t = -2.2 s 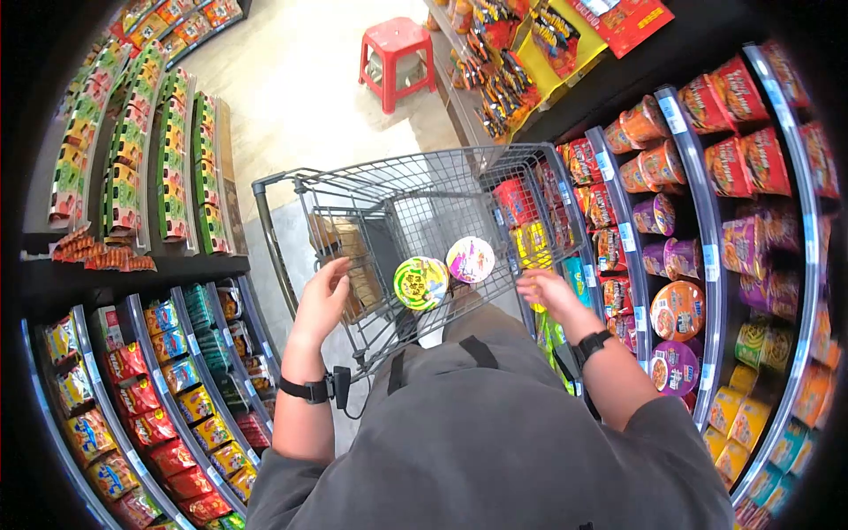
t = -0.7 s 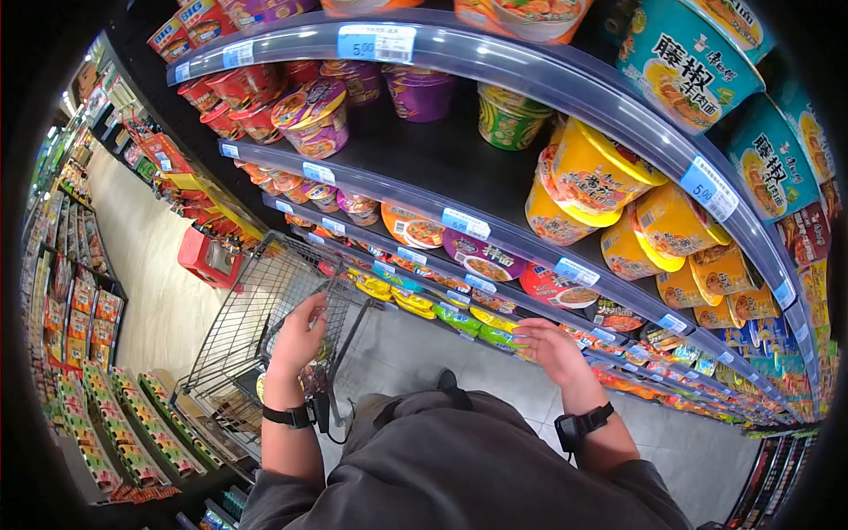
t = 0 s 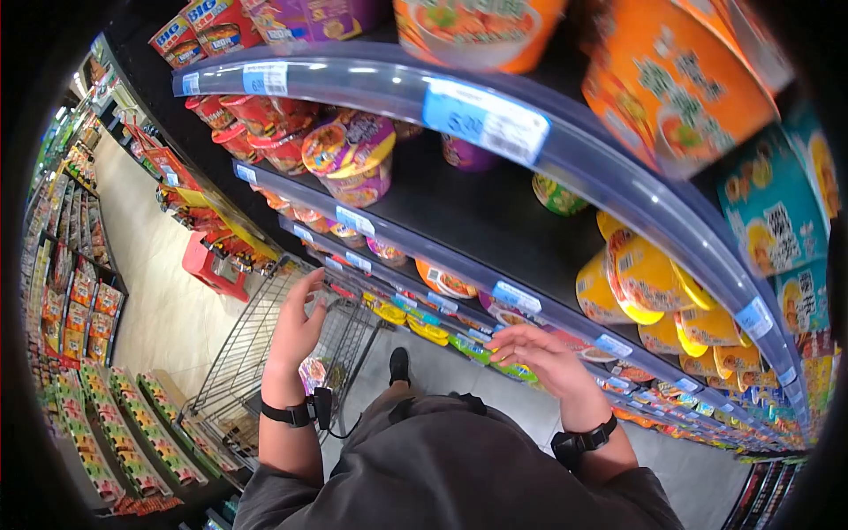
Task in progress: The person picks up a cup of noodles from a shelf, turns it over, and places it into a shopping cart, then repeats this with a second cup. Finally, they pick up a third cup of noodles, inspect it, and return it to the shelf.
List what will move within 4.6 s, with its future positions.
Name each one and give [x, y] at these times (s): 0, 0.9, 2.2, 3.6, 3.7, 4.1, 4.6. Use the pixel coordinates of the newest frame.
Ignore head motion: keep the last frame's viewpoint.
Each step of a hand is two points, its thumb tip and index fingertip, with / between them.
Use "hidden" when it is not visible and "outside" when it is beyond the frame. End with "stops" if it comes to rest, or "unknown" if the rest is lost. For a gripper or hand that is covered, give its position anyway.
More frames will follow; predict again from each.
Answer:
purple noodle cup: [351, 156] [355, 157] [374, 415] [240, 443] [247, 433] [278, 391] [294, 375]
left hand: [321, 302]/[321, 271] [317, 193]/[312, 147] [351, 477]/[334, 442] [237, 477]/[219, 449] [238, 461]/[226, 435] [266, 409]/[262, 391] [284, 387]/[280, 374]
right hand: [517, 349]/[498, 337] [378, 218]/[361, 182] [481, 445]/[437, 429] [255, 454]/[249, 422] [258, 436]/[258, 411] [282, 386]/[288, 377] [296, 369]/[302, 363]

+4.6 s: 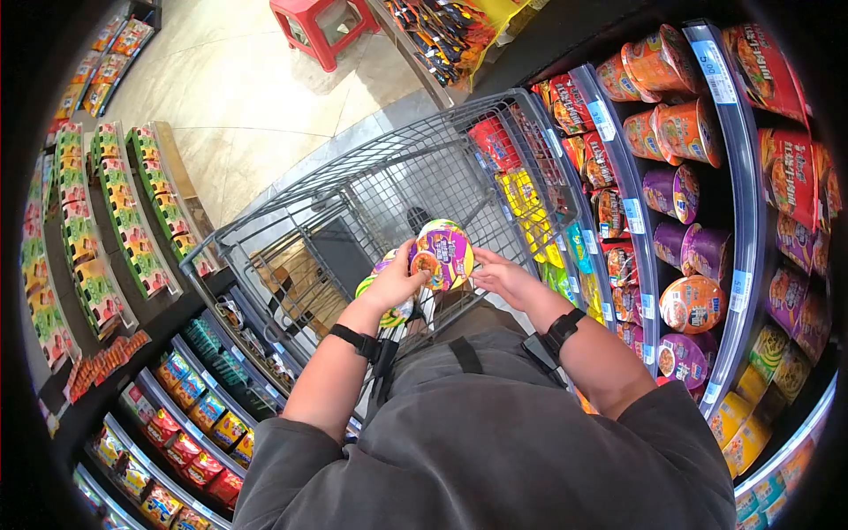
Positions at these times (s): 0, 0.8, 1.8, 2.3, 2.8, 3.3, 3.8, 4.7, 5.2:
green and yellow noodle cup: [379, 299] [393, 309] [340, 348] [380, 486] [449, 504] [606, 462] [665, 441] [745, 414] [744, 395]
left hand: [429, 276]/[413, 241] [395, 291]/[385, 256] [290, 383]/[278, 343] [387, 512]/[292, 486] outside/[398, 473] [587, 494]/[624, 446] [639, 466]/[687, 434] [722, 437]/[768, 388] [731, 408]/[761, 374]
right hand: [476, 271]/[466, 251] [482, 259]/[470, 239] [371, 357]/[360, 353] outside/[421, 522] outside/[528, 513] [602, 506]/[623, 467] [641, 480]/[668, 449] [701, 466]/[734, 432] [708, 445]/[740, 416]

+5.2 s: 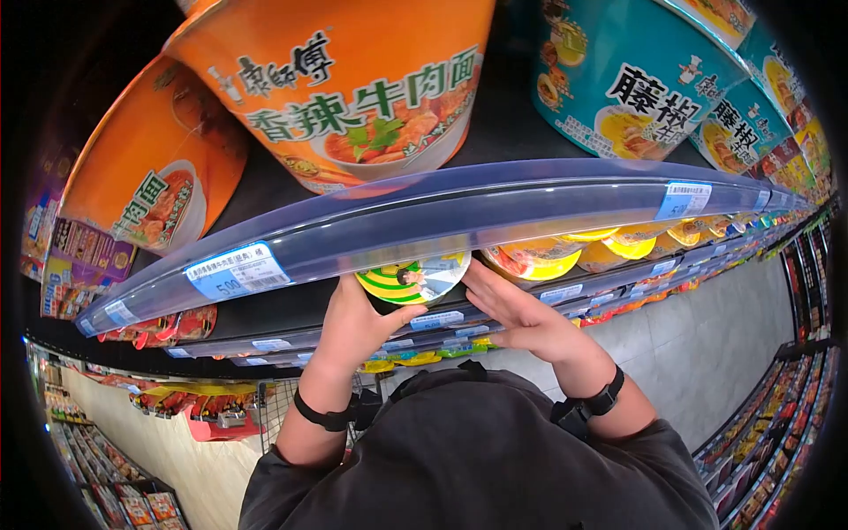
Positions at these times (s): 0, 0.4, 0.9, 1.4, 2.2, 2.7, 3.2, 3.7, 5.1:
purple noodle cup: [334, 473] [334, 473] [334, 473] [334, 473] [334, 473] [334, 473] [334, 473] [336, 473] outside
left hand: [424, 311]/[374, 249] [434, 311]/[366, 244] [359, 384]/[318, 364] [335, 519]/[307, 514] outside outside [310, 517]/[310, 512] [326, 487]/[329, 488] outside
right hand: [498, 347]/[469, 261] [528, 359]/[489, 289] [591, 380]/[555, 346] [527, 413]/[502, 407] outside/[346, 529] [337, 517]/[334, 516] [330, 464]/[332, 465] [343, 464]/[348, 462] outside

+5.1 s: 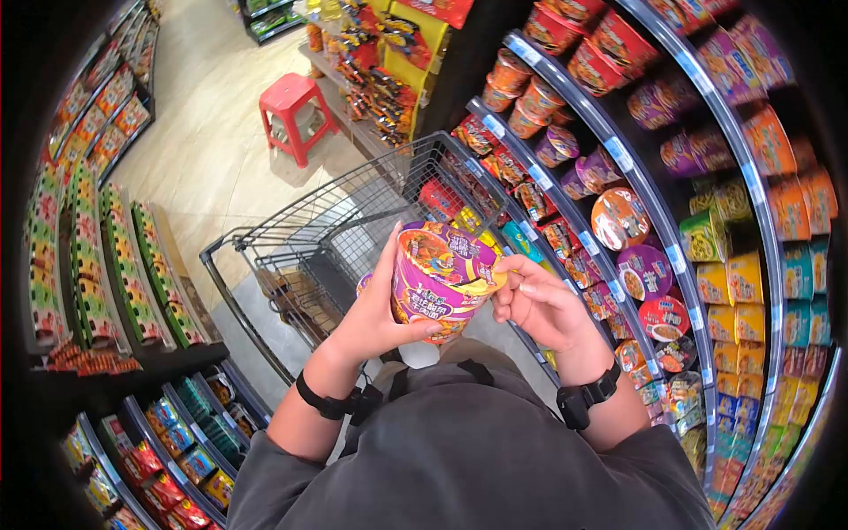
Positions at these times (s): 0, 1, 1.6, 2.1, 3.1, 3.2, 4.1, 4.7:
purple noodle cup: [444, 280] [637, 267] [670, 227] [672, 151] [639, 124] stops
left hand: [442, 332]/[398, 225] [641, 294]/[635, 224] [671, 260]/[678, 188] [663, 169]/[662, 115] [625, 133]/[623, 93] [627, 131]/[625, 95] [615, 197]/[623, 169] [547, 270]/[554, 236]
right hand: [529, 283]/[504, 271] [651, 323]/[644, 285] [677, 291]/[674, 249] [686, 210]/[689, 174] [661, 176]/[664, 143] [662, 173]/[665, 142] [679, 276]/[668, 256] [641, 301]/[628, 287]

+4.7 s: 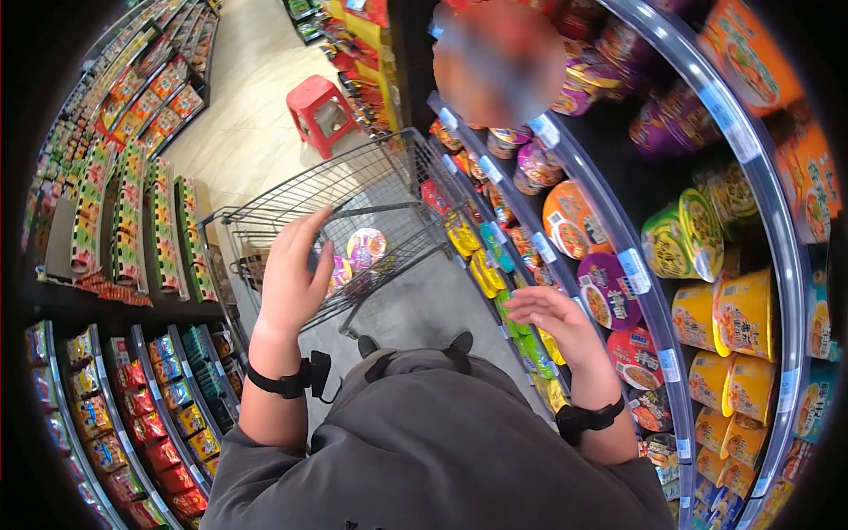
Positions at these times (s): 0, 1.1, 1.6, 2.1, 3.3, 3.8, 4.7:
purple noodle cup: [338, 272] [338, 272] [338, 272] [334, 272] [256, 249] [242, 273] [489, 267]
left hand: [328, 246]/[328, 210] [197, 300]/[191, 278] [246, 263]/[247, 247] [315, 270]/[316, 268] [220, 251]/[222, 232] [223, 317]/[207, 240] [466, 318]/[464, 189]
right hand: [532, 317]/[516, 294] [289, 294]/[285, 288] [322, 250]/[318, 252] [341, 268]/[339, 272] [269, 243]/[267, 247] [253, 274]/[246, 275] [545, 344]/[545, 294]

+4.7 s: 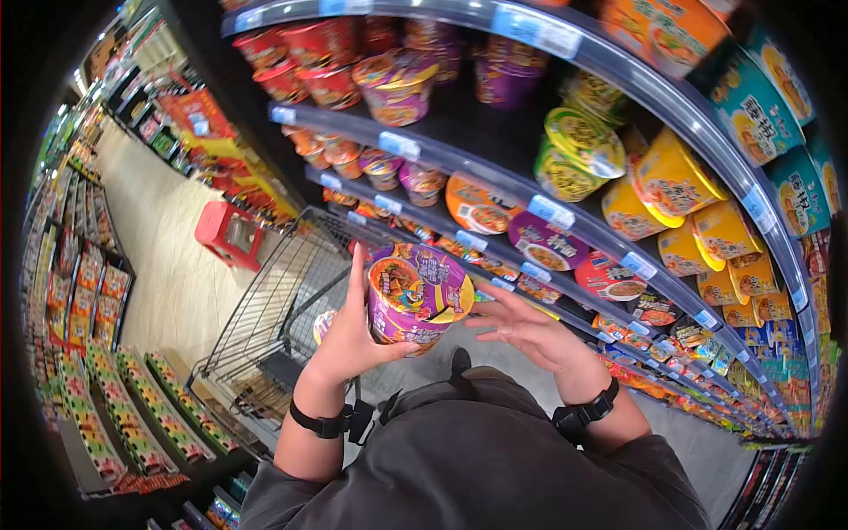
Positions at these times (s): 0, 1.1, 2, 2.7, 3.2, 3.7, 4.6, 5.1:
purple noodle cup: [417, 294] [476, 117] [476, 124] [482, 111] stops
left hand: [419, 348]/[356, 247] [460, 144]/[438, 92] [464, 147]/[442, 87] [438, 160]/[423, 109] [304, 279]/[284, 252] [227, 363]/[211, 346] [232, 395]/[223, 382] [285, 355]/[286, 350]
right hand: [500, 328]/[478, 286] [529, 172]/[521, 124] [520, 163]/[521, 129] [573, 223]/[538, 190] [521, 270]/[490, 259] [400, 313]/[382, 307] [298, 348]/[295, 349] [324, 311]/[325, 315]

